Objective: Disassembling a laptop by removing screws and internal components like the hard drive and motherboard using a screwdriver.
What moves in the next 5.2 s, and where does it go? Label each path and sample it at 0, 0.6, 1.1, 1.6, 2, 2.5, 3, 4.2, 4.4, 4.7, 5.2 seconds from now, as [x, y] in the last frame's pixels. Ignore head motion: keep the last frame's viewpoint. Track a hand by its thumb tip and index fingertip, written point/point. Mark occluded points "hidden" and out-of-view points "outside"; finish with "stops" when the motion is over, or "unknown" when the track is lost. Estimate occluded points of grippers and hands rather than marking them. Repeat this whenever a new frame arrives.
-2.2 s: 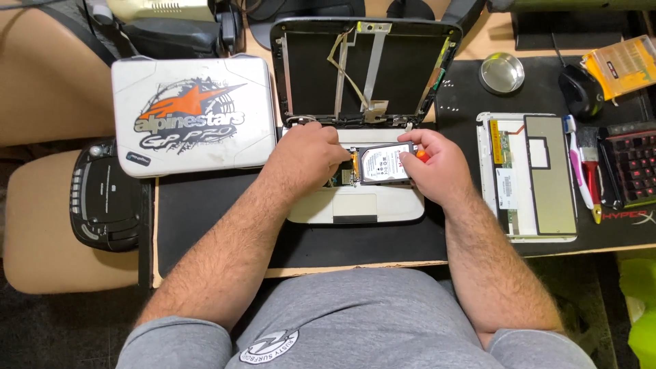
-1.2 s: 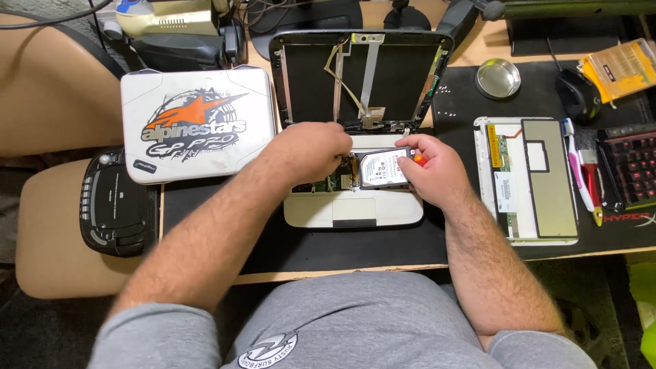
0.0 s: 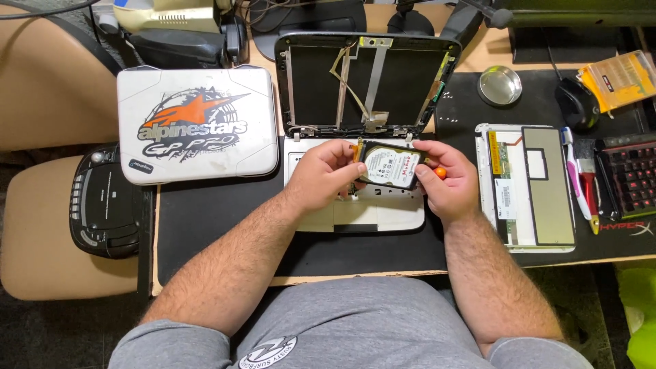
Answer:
laptop hard drive with white label: [390, 165] [387, 169] [396, 194] [589, 187] [561, 205] [557, 208] [551, 208] stops
orange and red screwdriver: [440, 172] [462, 181] [427, 206] [610, 219] [584, 232] [586, 231] [466, 151] [367, 144] [373, 146] [389, 143] [363, 150]
left hand: [364, 169]/[365, 162] [359, 164]/[359, 162] [368, 187]/[376, 176] [358, 179]/[370, 166] [360, 182]/[371, 168] [338, 146]/[342, 140] [299, 132]/[299, 128] [312, 148]/[322, 132] [302, 142]/[312, 118] [319, 153]/[327, 146] [328, 164]/[325, 156]
right hand: [416, 165]/[415, 143] [425, 193]/[446, 146] [393, 219]/[419, 182] [560, 207]/[606, 203] [540, 221]/[578, 224] [534, 221]/[584, 218] [458, 152]/[459, 131] [365, 141]/[364, 131] [366, 143]/[364, 132] [374, 138]/[373, 131] [351, 154]/[353, 151]

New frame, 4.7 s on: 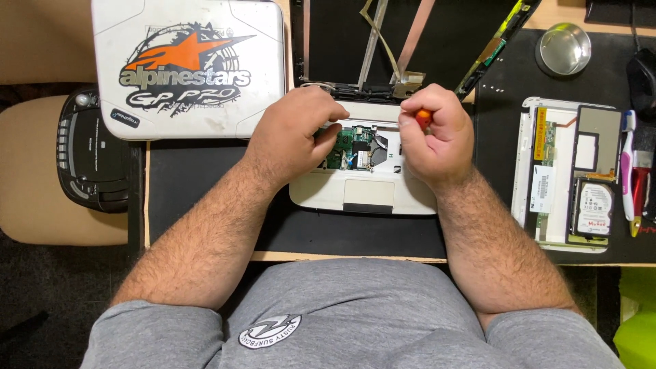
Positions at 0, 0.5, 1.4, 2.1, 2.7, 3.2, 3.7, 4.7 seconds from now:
orange and red screwdriver: [422, 119] [389, 124] [419, 122] [392, 140] [395, 140] [389, 142] [385, 144] [380, 141]
left hand: [336, 123]/[346, 116] [344, 135]/[342, 126] [340, 136]/[343, 125] [342, 136]/[342, 125] [341, 138]/[342, 125] [351, 138]/[346, 128] [363, 155]/[358, 140] [386, 149]/[370, 140]
right hand: [404, 112]/[405, 103] [373, 127]/[376, 124] [393, 119]/[406, 119] [377, 144]/[380, 139] [376, 145]/[381, 140] [383, 144]/[377, 145] [384, 149]/[389, 137] [371, 151]/[386, 132]

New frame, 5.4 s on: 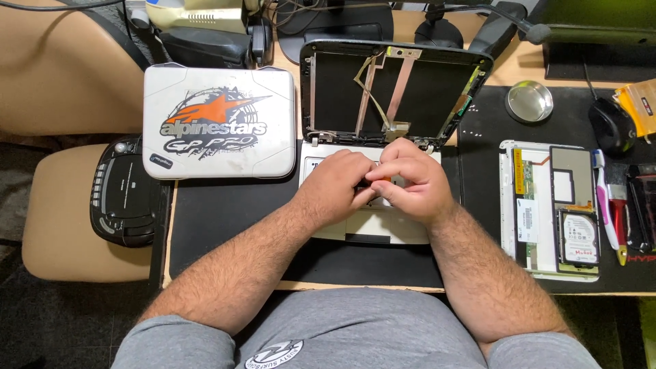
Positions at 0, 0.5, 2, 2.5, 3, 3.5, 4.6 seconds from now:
orange and red screwdriver: [375, 181] [375, 182] [378, 180] [383, 173] [389, 169] [405, 164] hidden
left hand: [377, 186]/[368, 181] [377, 185]/[371, 182] [344, 173]/[339, 173] [353, 185]/[354, 185] [366, 192]/[364, 180] [358, 181]/[353, 177] [359, 210]/[354, 205]
right hand: [372, 185]/[371, 178] [380, 187]/[377, 184] [370, 180]/[371, 173] [388, 170]/[379, 162] [401, 165]/[395, 157] [397, 170]/[387, 158] [368, 191]/[378, 193]

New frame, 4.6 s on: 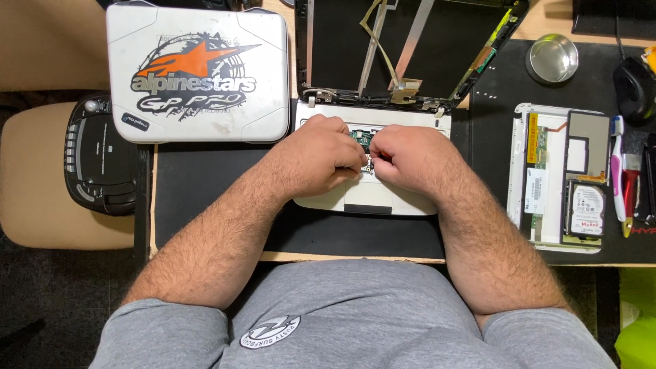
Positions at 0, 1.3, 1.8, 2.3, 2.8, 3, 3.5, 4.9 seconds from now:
orange and red screwdriver: hidden [387, 151] [388, 151] [387, 149] [387, 151] [387, 149] [403, 141] [412, 147]
small wireless card: [367, 163] [367, 163] [367, 163] [367, 163] [364, 162] [364, 161] [373, 148] [371, 141]
left hand: [361, 179]/[356, 174] [357, 172]/[350, 168] [354, 181]/[351, 176] [352, 177]/[350, 174] [353, 180]/[349, 177] [356, 178]/[351, 176] [366, 155]/[365, 151] [370, 153]/[367, 123]
right hand: [371, 159]/[381, 161] [373, 167]/[377, 156] [377, 164]/[378, 157] [377, 155]/[381, 154] [374, 171]/[375, 156] [373, 171]/[374, 154] [380, 160]/[379, 141] [383, 139]/[389, 141]

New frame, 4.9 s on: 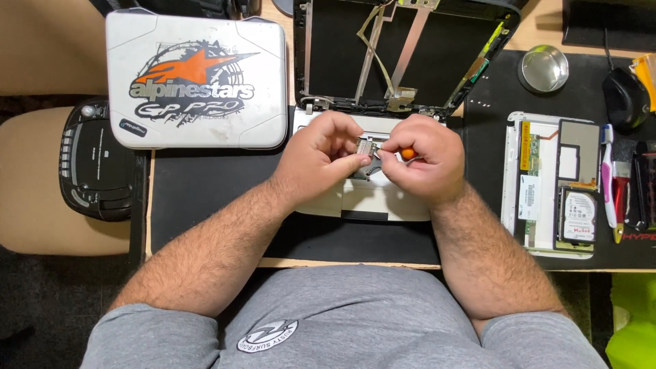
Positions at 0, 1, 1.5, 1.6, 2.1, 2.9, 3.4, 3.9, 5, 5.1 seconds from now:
left hand: [366, 160]/[363, 131] [364, 153]/[363, 139] [365, 156]/[365, 140] [364, 156]/[363, 140] [366, 157]/[363, 137] [370, 159]/[366, 142] [370, 160]/[367, 152] [370, 160]/[364, 142] stops
right hand: [378, 146]/[384, 149] [377, 142]/[380, 145] [378, 143]/[379, 146] [377, 143]/[380, 144] [377, 139]/[377, 138] [379, 142]/[381, 145] [377, 143]/[383, 144] [381, 144]/[377, 146] stops

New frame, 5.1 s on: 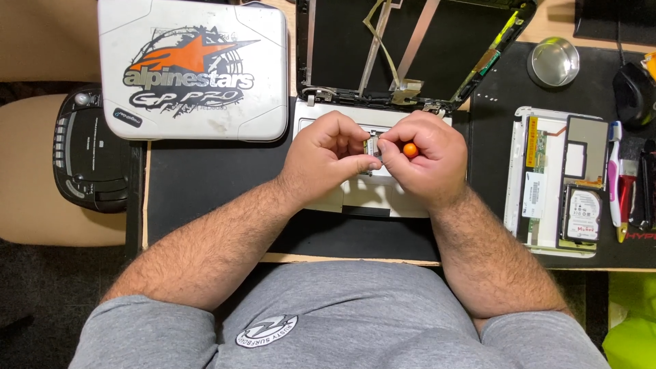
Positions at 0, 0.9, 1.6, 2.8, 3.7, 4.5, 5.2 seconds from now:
orange and red screwdriver: [410, 151] [423, 138] [416, 135] hidden [644, 128] [609, 99] [634, 91]
small wireless card: [370, 148] [375, 149] [375, 147] [374, 152] [611, 109] [580, 88] [581, 89]
left hand: [378, 161]/[368, 133] [373, 162]/[366, 135] [373, 162]/[366, 134] [369, 165]/[364, 139] [373, 165]/[368, 154] stops
right hand: [379, 137]/[382, 140] [395, 130]/[392, 131] [386, 135]/[391, 132] [378, 156]/[385, 163] [613, 121]/[616, 118] [579, 99]/[584, 94] [602, 91]/[609, 82]

